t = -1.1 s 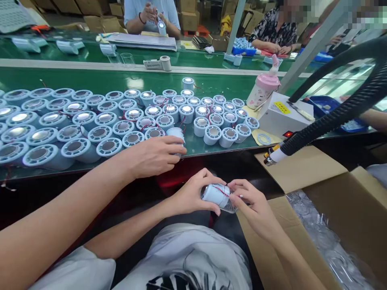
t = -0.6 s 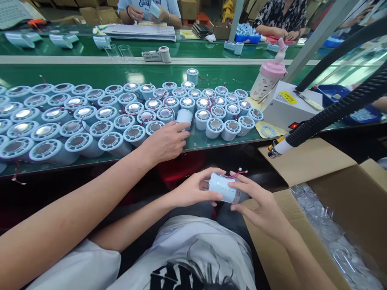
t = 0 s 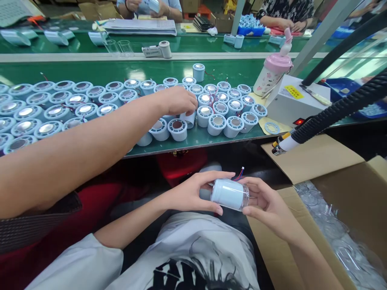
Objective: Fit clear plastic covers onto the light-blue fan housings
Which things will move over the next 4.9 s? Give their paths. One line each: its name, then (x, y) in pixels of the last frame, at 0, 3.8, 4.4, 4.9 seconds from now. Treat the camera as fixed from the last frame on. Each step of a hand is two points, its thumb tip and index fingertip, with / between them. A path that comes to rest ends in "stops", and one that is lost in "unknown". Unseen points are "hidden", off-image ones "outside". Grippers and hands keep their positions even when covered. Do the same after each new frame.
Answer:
light-blue fan housing: (228, 194) (189, 69) stops
clear plastic cover: (235, 196) (189, 71) stops
light-blue fan housing: hidden (189, 161) (209, 184) (214, 186)
clear plastic cover: hidden (240, 186) (220, 191) (222, 189)
left hand: (225, 217)/(235, 175) (189, 156)/(192, 151) (215, 206)/(219, 173) (215, 202)/(220, 169)
right hand: (241, 208)/(239, 184) (238, 196)/(231, 178) (225, 181)/(228, 195) (226, 204)/(223, 185)

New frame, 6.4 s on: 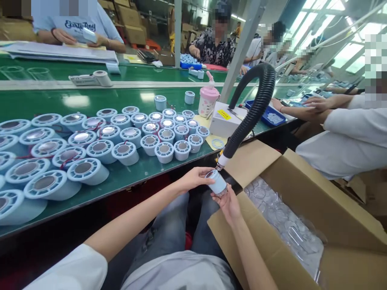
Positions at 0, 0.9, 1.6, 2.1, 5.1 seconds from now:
light-blue fan housing: (216, 183) (208, 187) (205, 208) (194, 231) (140, 121)
clear plastic cover: (220, 188) (221, 191) (208, 214) (191, 239) (105, 119)
left hand: (217, 183)/(220, 171) (207, 192)/(214, 184) (200, 228)/(212, 190) (195, 250)/(203, 206) (131, 172)/(133, 174)
right hand: (227, 184)/(219, 182) (228, 180)/(219, 182) (219, 195)/(210, 198) (219, 208)/(202, 228) unknown

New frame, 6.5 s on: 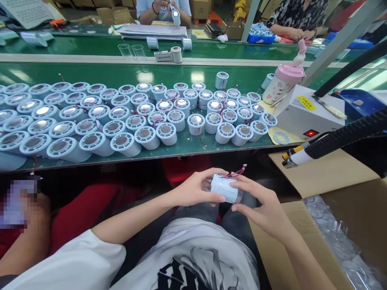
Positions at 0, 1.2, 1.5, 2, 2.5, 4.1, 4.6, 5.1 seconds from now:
light-blue fan housing: (224, 188) (229, 198) (231, 200) (232, 197) (232, 196) hidden (215, 79) (215, 79)
clear plastic cover: (230, 191) (235, 200) (237, 202) (237, 199) (239, 199) hidden (215, 82) (215, 82)
light-blue fan housing: (196, 124) (196, 124) (196, 124) (196, 124) (196, 124) (196, 124) (190, 125) (205, 145)
left hand: (226, 202)/(230, 175) (224, 220)/(239, 182) (225, 222)/(242, 186) (228, 216)/(241, 182) (228, 220)/(239, 178) unknown
right hand: (234, 205)/(231, 187) (245, 188)/(238, 190) (246, 182)/(237, 198) (243, 181)/(232, 207) (244, 211)/(242, 186) (316, 192)/(318, 193) unknown

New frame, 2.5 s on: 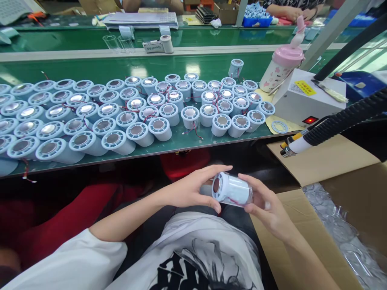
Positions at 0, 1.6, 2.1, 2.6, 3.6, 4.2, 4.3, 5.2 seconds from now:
light-blue fan housing: (230, 189) hidden (208, 69) stops
clear plastic cover: (237, 192) hidden (208, 72) stops
light-blue fan housing: (190, 118) (190, 118) (184, 119) (199, 139) (224, 183) (228, 185) (229, 186) (270, 160)
clear plastic cover: hidden hidden hidden (283, 191) (236, 187) (237, 187) (237, 188) (274, 166)
right hand: (241, 204)/(239, 179) (314, 180)/(316, 181) unknown

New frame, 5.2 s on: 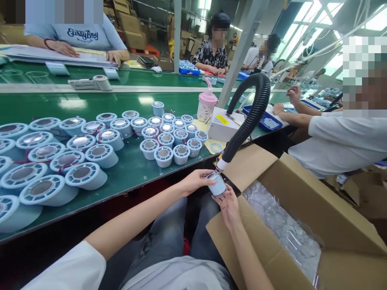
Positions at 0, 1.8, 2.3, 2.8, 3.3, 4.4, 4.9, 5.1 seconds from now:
light-blue fan housing: (216, 184) hidden (173, 213) (185, 225) (189, 215) (199, 219) (201, 222) (202, 222)
clear plastic cover: hidden hidden (283, 211) (201, 210) (203, 216) (204, 221) (205, 223) (206, 223)
right hand: (226, 189)/(224, 185) (283, 215)/(283, 213) (285, 206)/(279, 212) (202, 217)/(193, 206) (199, 222)/(201, 223) (211, 236)/(208, 213) (213, 231)/(210, 209) (213, 223)/(210, 209)

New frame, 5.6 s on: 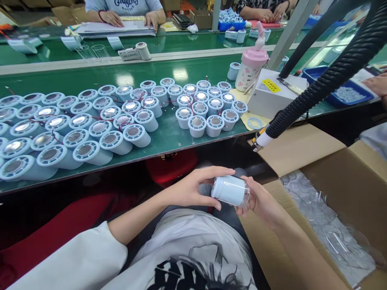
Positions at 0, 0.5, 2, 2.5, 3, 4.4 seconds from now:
light-blue fan housing: (229, 190) (230, 189) hidden (138, 64) stops
clear plastic cover: (235, 192) (235, 191) hidden (141, 69) stops
light-blue fan housing: (137, 135) (137, 135) (137, 135) (132, 140) (167, 162) (214, 182)
clear plastic cover: hidden hidden hidden hidden (242, 181) (219, 183)
right hand: (245, 176)/(235, 187) (250, 176)/(229, 194) unknown

